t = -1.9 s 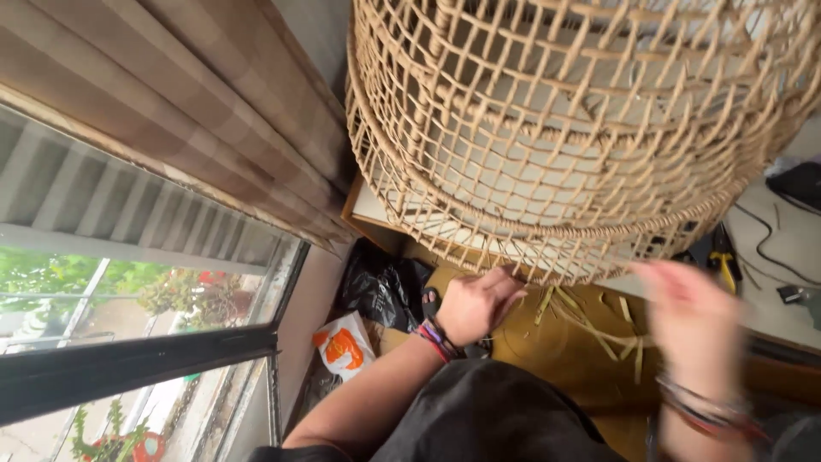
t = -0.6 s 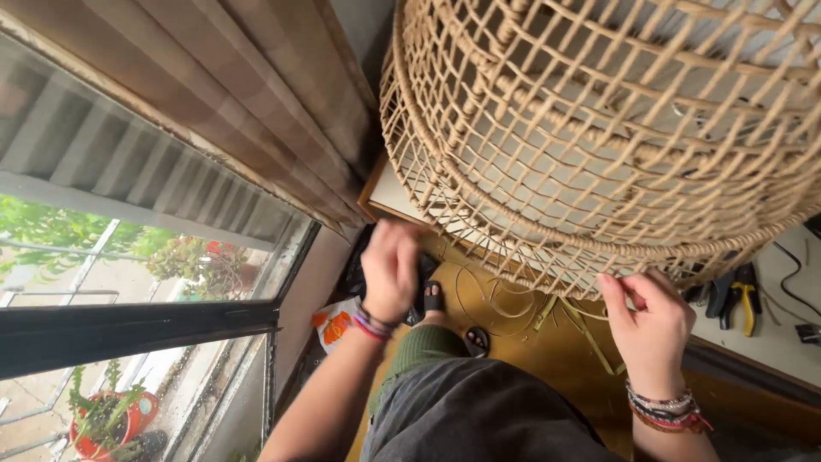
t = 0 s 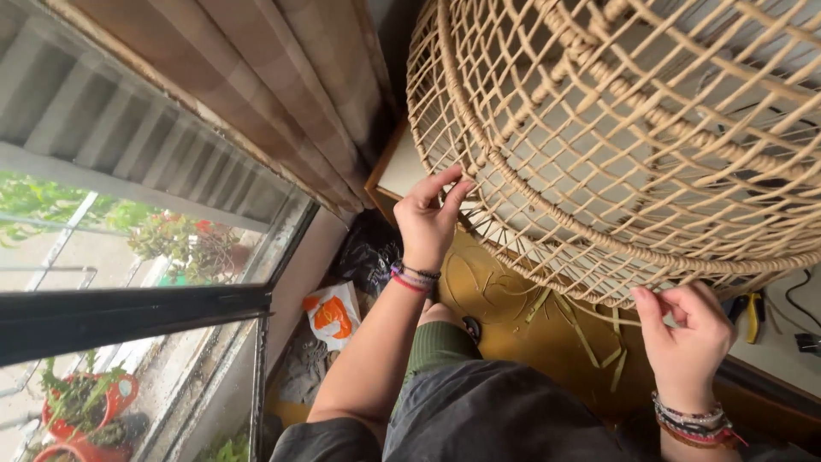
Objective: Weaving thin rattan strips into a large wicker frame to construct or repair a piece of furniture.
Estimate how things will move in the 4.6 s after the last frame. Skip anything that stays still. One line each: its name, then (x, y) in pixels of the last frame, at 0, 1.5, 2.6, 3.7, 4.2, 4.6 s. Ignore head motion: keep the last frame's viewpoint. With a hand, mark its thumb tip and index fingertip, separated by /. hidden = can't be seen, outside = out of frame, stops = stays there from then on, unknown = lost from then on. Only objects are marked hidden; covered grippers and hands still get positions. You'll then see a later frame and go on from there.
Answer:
large wicker frame: (616, 141) (599, 156) (592, 160) (594, 149) (604, 153) (617, 142)
long thin rattan strip: (603, 317) (602, 316) (599, 336) (501, 247) (563, 287) (610, 317)
left hand: (471, 186)/(461, 171) (475, 190)/(478, 165) (476, 203)/(486, 187) (477, 202)/(488, 198) (482, 203)/(487, 199) (473, 212)/(468, 197)
right hand: (638, 287)/(660, 315) (681, 295)/(678, 328) (662, 295)/(683, 297) (526, 239)/(535, 244) (663, 291)/(684, 296) (676, 296)/(689, 308)

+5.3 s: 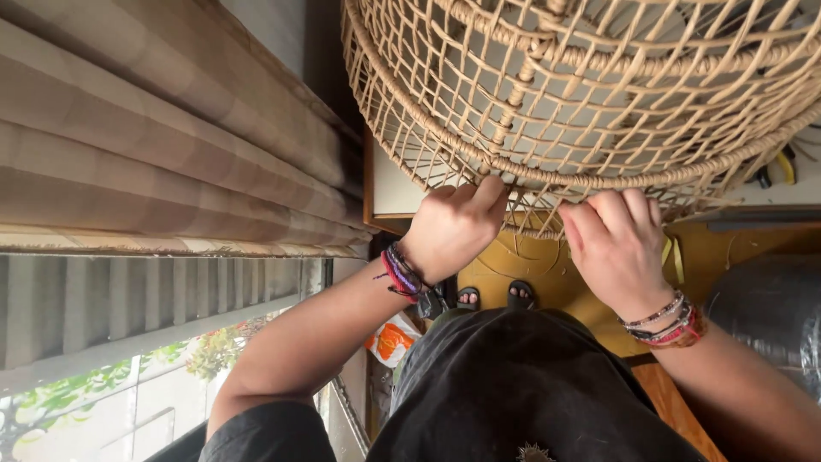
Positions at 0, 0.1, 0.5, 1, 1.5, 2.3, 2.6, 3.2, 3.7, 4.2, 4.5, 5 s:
large wicker frame: (571, 103) (571, 103) (572, 106) (603, 101) (621, 109) (622, 117) (634, 108) (638, 98) (637, 91) (635, 84) (628, 84) (621, 97)
long thin rattan strip: (545, 226) (546, 226) (544, 228) (597, 234) (646, 240) (671, 244) (655, 242) (640, 248) (652, 263) (667, 250) (671, 228) (657, 226)
left hand: (485, 194)/(492, 201) (487, 194)/(489, 204) (484, 190)/(487, 203) (512, 225)/(532, 217) (517, 222)/(534, 226) (556, 233)/(580, 212) (557, 224)/(567, 239) (584, 216)/(579, 224) (593, 228)/(606, 230) (599, 245)/(597, 224) (588, 244)/(588, 226) (579, 248)/(578, 230)
right hand: (566, 208)/(574, 217) (565, 209)/(574, 223) (569, 210)/(576, 232) (684, 217)/(700, 212) (706, 228)/(680, 233) (715, 202)/(698, 224) (689, 238)/(692, 230) (694, 212)/(723, 220) (692, 219)/(676, 239) (672, 210)/(714, 225) (699, 194)/(736, 222) (693, 192)/(738, 222)

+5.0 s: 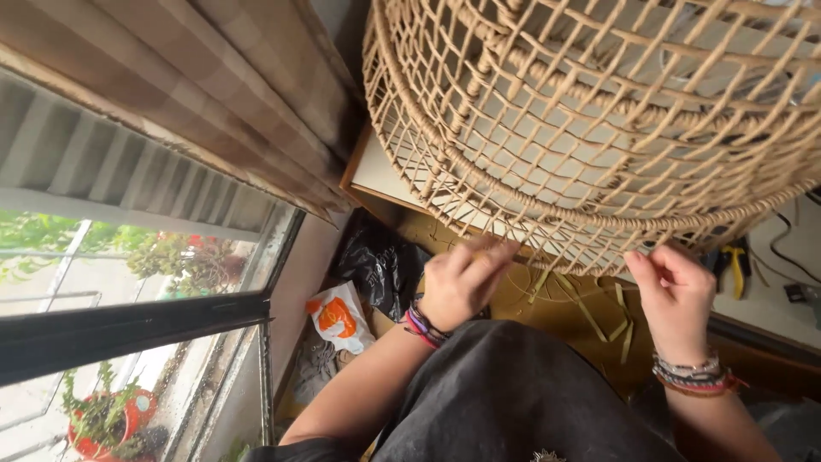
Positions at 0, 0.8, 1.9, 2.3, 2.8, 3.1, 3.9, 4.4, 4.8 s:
large wicker frame: (588, 128) (593, 135) (593, 112) (597, 114) (608, 102) (608, 102) (605, 104) (638, 94) (649, 100)
long thin rattan strip: (590, 272) (591, 280) (513, 275) (509, 274) (496, 278) (526, 269) (532, 234) (574, 254) (567, 244)
left hand: (510, 261)/(512, 242) (510, 252)/(521, 232) (396, 131)/(387, 109) (401, 116)/(393, 98) (480, 271)/(518, 254) (512, 265)/(520, 265) (525, 233)/(518, 236) (568, 260)/(566, 256) (567, 235)/(549, 239)
right hand: (632, 252)/(659, 292) (640, 244)/(660, 283) (557, 265)/(557, 262) (564, 268)/(560, 257) (515, 305)/(524, 271) (515, 306)/(520, 285) (546, 249)/(536, 236) (583, 278)/(580, 256) (572, 251)/(570, 250)

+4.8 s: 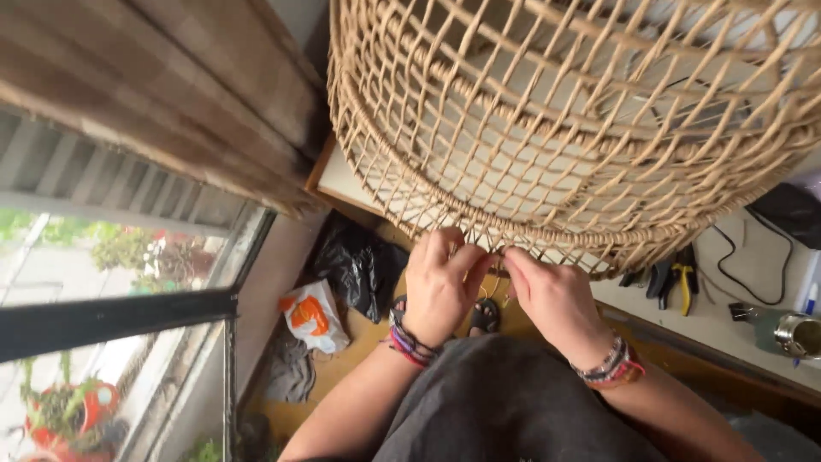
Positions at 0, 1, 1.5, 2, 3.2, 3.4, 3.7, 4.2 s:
large wicker frame: (564, 128) (607, 139) (598, 127) (626, 128) (591, 131) (588, 129) (570, 142) (563, 158)
long thin rattan strip: (498, 261) (577, 292) (563, 267) (618, 283) (581, 278) (533, 290) (538, 286) (492, 354)
left hand: (493, 253)/(478, 255) (524, 268)/(508, 268) (568, 271)/(549, 280) (621, 282)/(600, 281) (540, 289)/(554, 270) (490, 272)/(506, 266) (436, 255)/(456, 253) (497, 335)/(504, 333)
right hand: (506, 267)/(505, 265) (613, 318)/(602, 305) (571, 274)/(559, 248) (622, 287)/(614, 266) (613, 279)/(611, 269) (558, 284)/(555, 280) (616, 316)/(611, 319) (508, 274)/(490, 299)

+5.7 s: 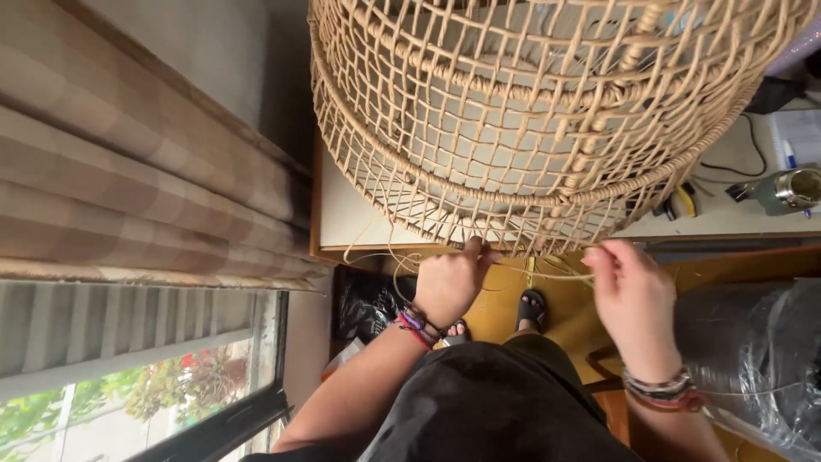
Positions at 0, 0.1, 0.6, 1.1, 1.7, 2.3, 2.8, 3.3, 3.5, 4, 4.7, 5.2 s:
long thin rattan strip: (545, 275) (522, 275) (497, 281) (509, 300) (550, 316) (591, 350) (509, 258) (505, 255) (603, 296) (572, 274) (599, 330) (567, 251)
left hand: (500, 255)/(478, 256) (505, 260)/(483, 251) (478, 284)/(478, 262) (475, 266)/(470, 264) (480, 260)/(472, 258) stops
right hand: (593, 253)/(594, 254) (537, 253)/(556, 247) (517, 256)/(535, 251) (523, 238)/(538, 245) (590, 245)/(578, 238) (649, 240)/(646, 251) (558, 254)/(562, 249) (539, 248)/(534, 236) (673, 240)/(668, 241) (593, 245)/(605, 237) (672, 237)/(664, 239) (616, 242)/(621, 235)

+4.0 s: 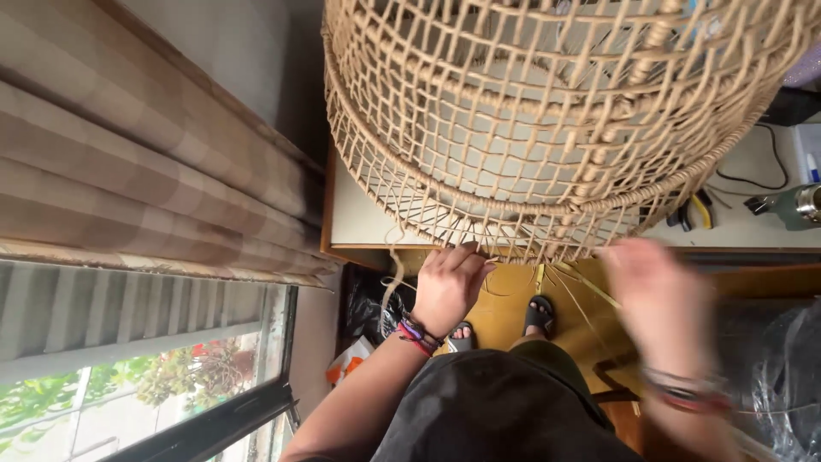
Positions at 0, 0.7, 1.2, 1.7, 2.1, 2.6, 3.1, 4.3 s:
long thin rattan strip: (584, 282) (609, 341) (579, 260) (523, 263) (525, 264) (509, 262) (516, 260) (525, 266)
right hand: (606, 255)/(619, 247) (688, 250)/(680, 252) (630, 253)/(636, 246) (563, 253)/(577, 249) (559, 257)/(582, 253) (530, 255)/(543, 248) (561, 250)/(555, 241) (581, 256)/(586, 249)

